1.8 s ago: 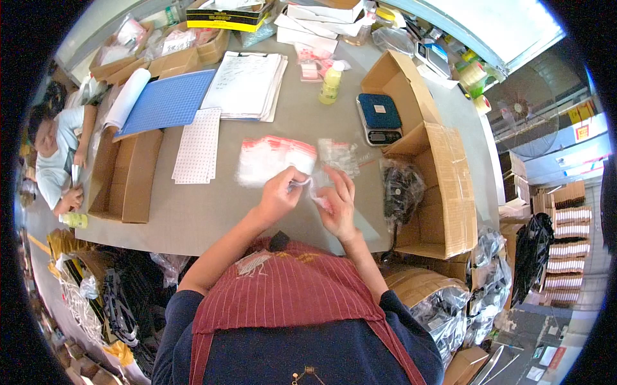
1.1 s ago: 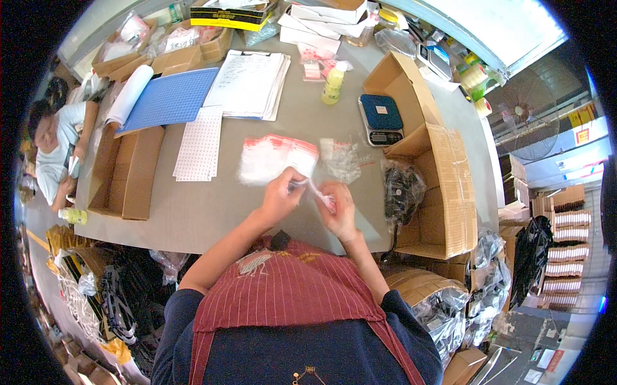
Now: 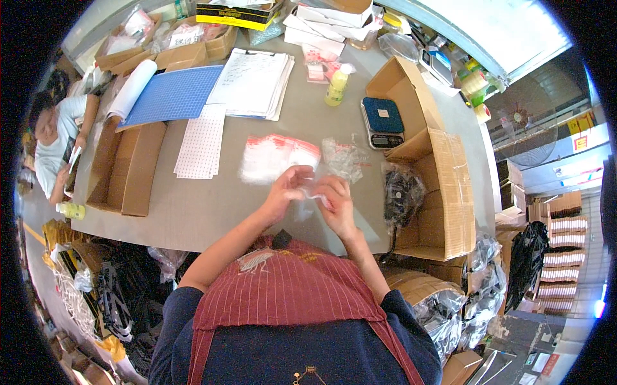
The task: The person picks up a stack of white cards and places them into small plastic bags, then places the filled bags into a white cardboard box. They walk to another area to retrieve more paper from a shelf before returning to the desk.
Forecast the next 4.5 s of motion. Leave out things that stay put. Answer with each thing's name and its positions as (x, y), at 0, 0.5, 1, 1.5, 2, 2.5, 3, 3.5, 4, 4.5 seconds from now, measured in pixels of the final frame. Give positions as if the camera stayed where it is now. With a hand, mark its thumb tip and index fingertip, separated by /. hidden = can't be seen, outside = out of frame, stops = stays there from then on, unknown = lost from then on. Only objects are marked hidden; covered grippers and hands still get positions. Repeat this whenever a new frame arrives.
small bundle of red-topped zip bags: (313, 194) (321, 197) (311, 174) (305, 162) (308, 159) (308, 159) (308, 159) (308, 159) (308, 159) (306, 164)
loose clear plastic bags: (343, 158) (343, 158) (343, 158) (343, 158) (345, 145) (336, 151) (338, 154) (333, 181) (333, 176) (328, 162)
left hand: (301, 197)/(309, 169) (313, 207)/(318, 187) (300, 188)/(295, 186) (299, 181)/(306, 167) (303, 178)/(308, 165) (302, 180)/(307, 166) (303, 180)/(308, 167) (301, 172)/(301, 160) (303, 168)/(304, 163) (287, 157)/(282, 148)
right hand: (322, 200)/(317, 193) (327, 198)/(328, 186) (319, 171)/(319, 161) (315, 159)/(316, 142) (355, 143)/(353, 138) (341, 154)/(345, 157) (345, 157)/(340, 145) (334, 179)/(328, 168) (334, 172)/(330, 154) (324, 167)/(338, 150)

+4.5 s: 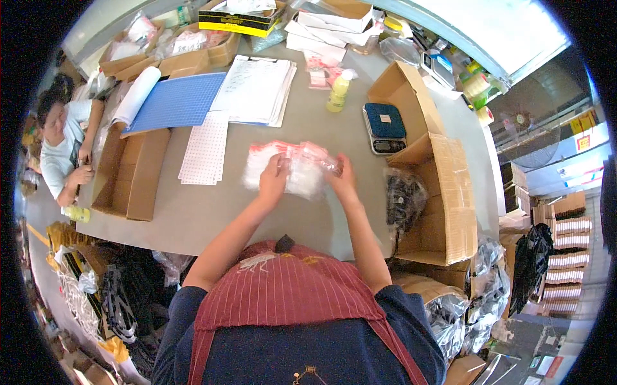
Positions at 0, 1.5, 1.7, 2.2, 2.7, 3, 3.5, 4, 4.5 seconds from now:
blue clipboard with papers: (173, 101) (173, 101) (173, 101) (173, 101) (183, 107) (170, 102) (175, 102) (255, 94) (261, 84)
left hand: (287, 164)/(283, 155) (214, 155)/(185, 143) (222, 152)/(188, 137) (141, 134)/(141, 136) (131, 101)/(129, 101) (154, 141)/(162, 139) (196, 113)/(189, 109) (240, 111)/(240, 104) (270, 101)/(270, 97)
right hand: (325, 173)/(338, 155) (325, 187)/(336, 168) (326, 188)/(336, 170) (327, 189)/(338, 172) (332, 189)/(343, 173) (328, 188)/(337, 172) stops

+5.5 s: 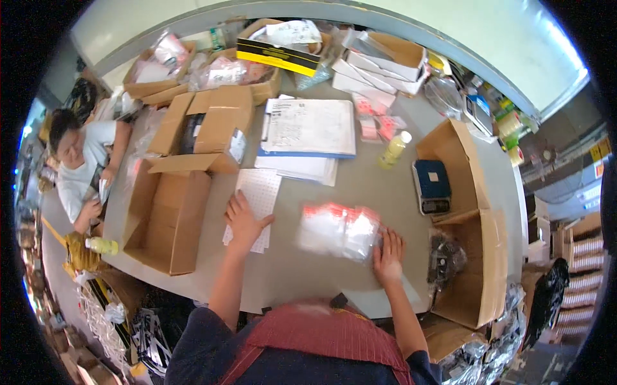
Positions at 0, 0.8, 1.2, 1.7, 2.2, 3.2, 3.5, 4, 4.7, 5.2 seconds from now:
white sticker sheet: (254, 208) (254, 208) (254, 208) (255, 213) (273, 260) stops
white sticker sheet: hidden hidden hidden hidden (252, 205) (252, 205) (252, 205) (250, 205) (225, 204) (259, 256)
left hand: (271, 219)/(237, 193) (266, 219)/(233, 195) (265, 219)/(233, 194) (244, 215)/(237, 206) (260, 253)/(249, 255) (253, 222)/(228, 205) (255, 221)/(234, 204) (250, 220)/(228, 202) (217, 203)/(212, 202) (253, 237)/(250, 234)

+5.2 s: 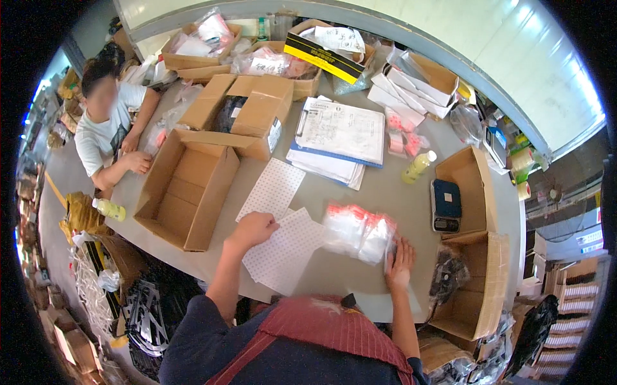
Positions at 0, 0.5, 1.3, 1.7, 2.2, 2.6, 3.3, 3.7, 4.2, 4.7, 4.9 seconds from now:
loose clear plastic bags: (390, 253) (390, 253) (393, 243) (389, 236) (385, 236) (391, 238) (404, 242) stops
white sticker sheet: (280, 244) (261, 233) stops
white sticker sheet: (272, 191) (272, 191) (266, 233) (307, 252) (282, 215) (300, 223) (298, 217) stops
white cardboard box with plastic inside: (423, 78) (423, 78) (423, 78) (423, 78) (423, 78) (423, 78) (423, 78) (430, 77) (421, 70) (419, 46) (422, 43)
empty white cardboard box: hidden hidden hidden hidden hidden hidden (424, 94) (424, 94) (424, 94) (419, 78) (437, 73)
left hand: (273, 226)/(270, 222) (257, 223)/(236, 201) (243, 229)/(242, 221) (276, 255)/(288, 252) (267, 232)/(276, 223) (274, 233)/(281, 232) (322, 166)/(322, 155) (413, 94)/(421, 85) (406, 75)/(409, 72) (408, 53)/(408, 51) (404, 50)/(407, 48)
right hand: (391, 254)/(400, 241) (390, 254)/(399, 242) (374, 247)/(391, 230) (364, 238)/(383, 220) (363, 238)/(381, 220) (370, 244)/(390, 223) (445, 180)/(446, 172) (449, 109)/(454, 107) (445, 96)/(446, 102) (438, 88)/(446, 93) (459, 84)/(463, 91)

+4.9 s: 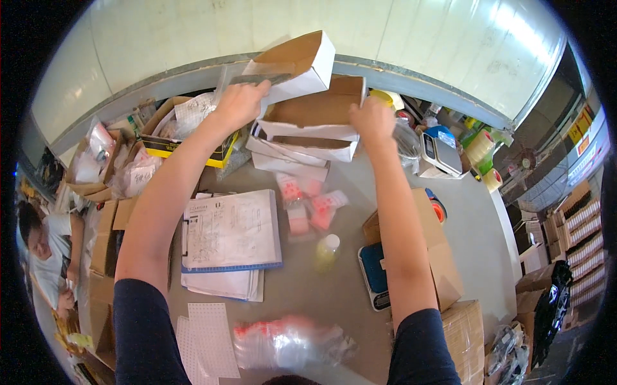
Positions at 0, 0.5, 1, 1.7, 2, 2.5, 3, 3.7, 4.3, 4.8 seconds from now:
loose clear plastic bags: (334, 344) (334, 344) (331, 346) (327, 349) (318, 357) (320, 373) stops
white sticker sheet: (213, 341) (213, 341) (213, 341) (213, 341) (213, 341) (213, 341) (213, 341) (204, 352) (181, 366) (172, 368)
white cardboard box with plastic inside: (284, 72) (298, 108) (310, 125) stops
empty white cardboard box: (311, 109) (340, 213) (344, 335) (326, 294) (314, 289) (316, 306) stops
left hand: (261, 97)/(263, 92) (282, 135)/(284, 122) (252, 313)/(252, 293) (324, 358)/(335, 343) (315, 360)/(324, 345) (255, 368)/(241, 350) (226, 357)/(193, 341) (207, 370)/(209, 361) (176, 375)/(167, 366) (218, 383)/(193, 366)
right hand: (355, 106)/(366, 111) (437, 256)/(440, 260) (392, 367)/(394, 348) (364, 315)/(363, 312) (353, 309)/(350, 303) (353, 351)/(349, 344) (321, 360)/(330, 344) (305, 372)/(304, 361) (241, 381)/(230, 361) outside/(227, 367)

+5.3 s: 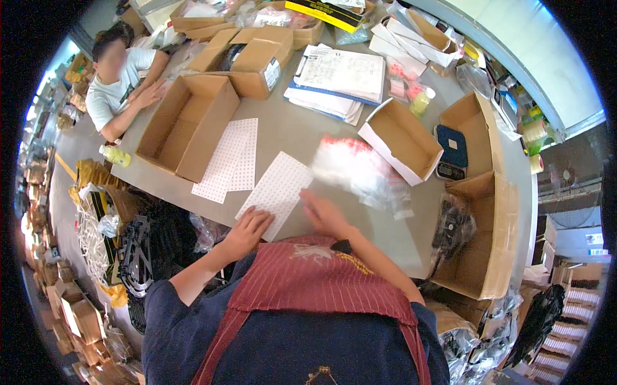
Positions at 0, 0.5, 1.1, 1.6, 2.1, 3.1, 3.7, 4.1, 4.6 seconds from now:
white sticker sheet: (276, 194) (325, 178) (341, 183) (351, 183) (352, 192) (361, 181) (358, 193) (363, 194) (360, 201)
left hand: (261, 239)/(271, 216) (304, 230)/(328, 219) (319, 176)/(325, 177) (334, 192)/(341, 173) (343, 204)/(355, 184) (348, 182)/(344, 169) (338, 189)/(337, 175) (334, 194)/(335, 181) (339, 188)/(333, 197)
right hand: (304, 211)/(303, 195) (333, 176)/(331, 167) (373, 189)/(372, 178) (377, 192)/(387, 176) (348, 212)/(365, 170) (360, 192)/(375, 173) (366, 196)/(377, 177) (371, 196)/(378, 179) (370, 201)/(372, 190)

